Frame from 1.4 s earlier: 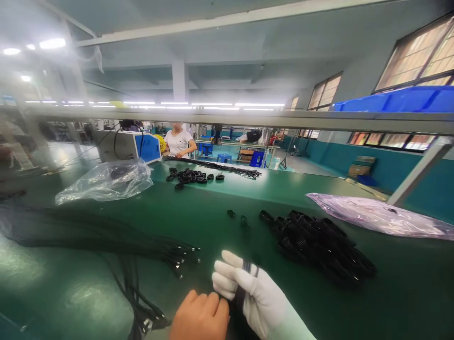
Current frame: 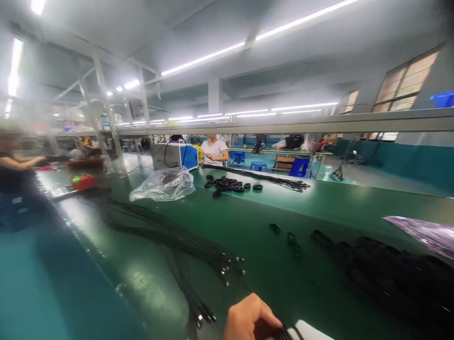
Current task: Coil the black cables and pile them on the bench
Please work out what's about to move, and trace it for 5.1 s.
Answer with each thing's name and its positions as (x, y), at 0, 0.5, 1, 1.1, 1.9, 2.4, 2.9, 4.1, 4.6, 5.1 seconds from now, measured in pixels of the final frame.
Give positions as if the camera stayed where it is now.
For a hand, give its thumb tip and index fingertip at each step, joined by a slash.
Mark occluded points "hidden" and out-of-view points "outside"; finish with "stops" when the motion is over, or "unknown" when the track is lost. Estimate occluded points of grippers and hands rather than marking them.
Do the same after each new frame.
black cable: (286, 333) outside (298, 339) (296, 339) (290, 332) (289, 334) (285, 335) (327, 299) (324, 314) (293, 321)
left hand: outside/(278, 331) outside (280, 317)/(303, 331) (278, 317)/(302, 331) (266, 310)/(278, 299) (270, 322)/(273, 306) (259, 307)/(269, 312) (315, 287)/(300, 298) (283, 335)/(287, 334) outside/(293, 309)

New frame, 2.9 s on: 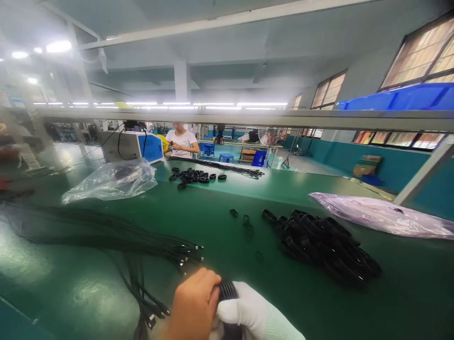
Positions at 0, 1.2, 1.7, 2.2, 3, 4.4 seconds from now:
black cable: (229, 304) (264, 264) (257, 278) (238, 290) (252, 279) (232, 284)
left hand: (211, 287)/(220, 288) (255, 257)/(246, 268) (226, 306)/(230, 304) (233, 321)/(239, 280) (230, 268)/(240, 253) (216, 273)/(230, 265)
right hand: (222, 313)/(216, 315) (251, 254)/(251, 248) (251, 303)/(241, 280) (227, 300)/(227, 259) (245, 303)/(232, 270) (236, 315)/(224, 273)

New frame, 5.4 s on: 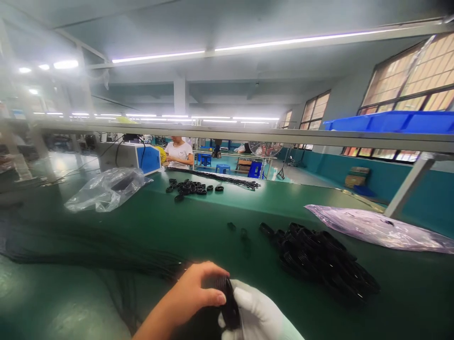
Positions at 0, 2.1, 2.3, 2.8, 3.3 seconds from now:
black cable: hidden (233, 332) outside (314, 296) (254, 320)
left hand: (222, 301)/(229, 278) (200, 272)/(210, 266) (228, 298)/(229, 312) (211, 288)/(215, 289) (236, 287)/(233, 297)
right hand: (235, 288)/(219, 291) (220, 325)/outside (220, 334)/outside (307, 266)/(282, 262) (262, 306)/(235, 310)

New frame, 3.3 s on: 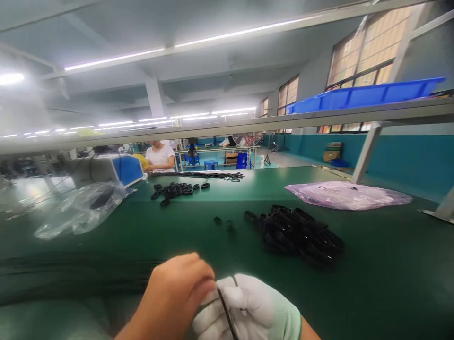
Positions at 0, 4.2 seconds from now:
black cable: (226, 304) (206, 319)
left hand: (210, 279)/(208, 288) (202, 325)/(193, 319)

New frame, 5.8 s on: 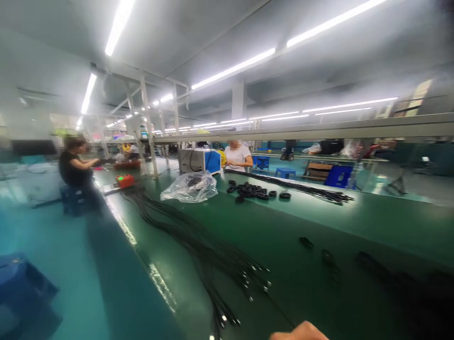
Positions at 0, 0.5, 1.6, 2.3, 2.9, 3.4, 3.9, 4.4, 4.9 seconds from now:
black cable: outside outside outside outside (321, 339) (338, 333) (354, 328) (353, 328) outside

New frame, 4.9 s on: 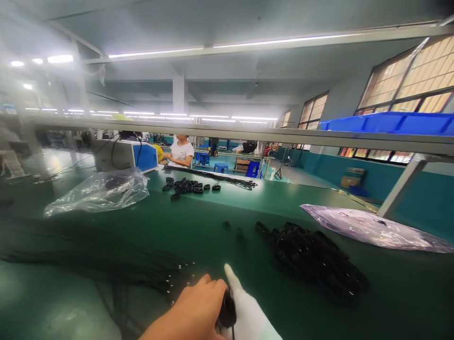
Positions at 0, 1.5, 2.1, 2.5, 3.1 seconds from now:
black cable: (227, 310) (220, 293) (225, 296) (226, 297) (218, 302)
left hand: outside/(226, 303) (207, 281)/(222, 273) (220, 286)/(213, 290) (230, 307)/(217, 304) (206, 291)/(222, 285)
right hand: (218, 328)/(212, 285) (231, 275)/(211, 284) (222, 318)/(214, 285) unknown

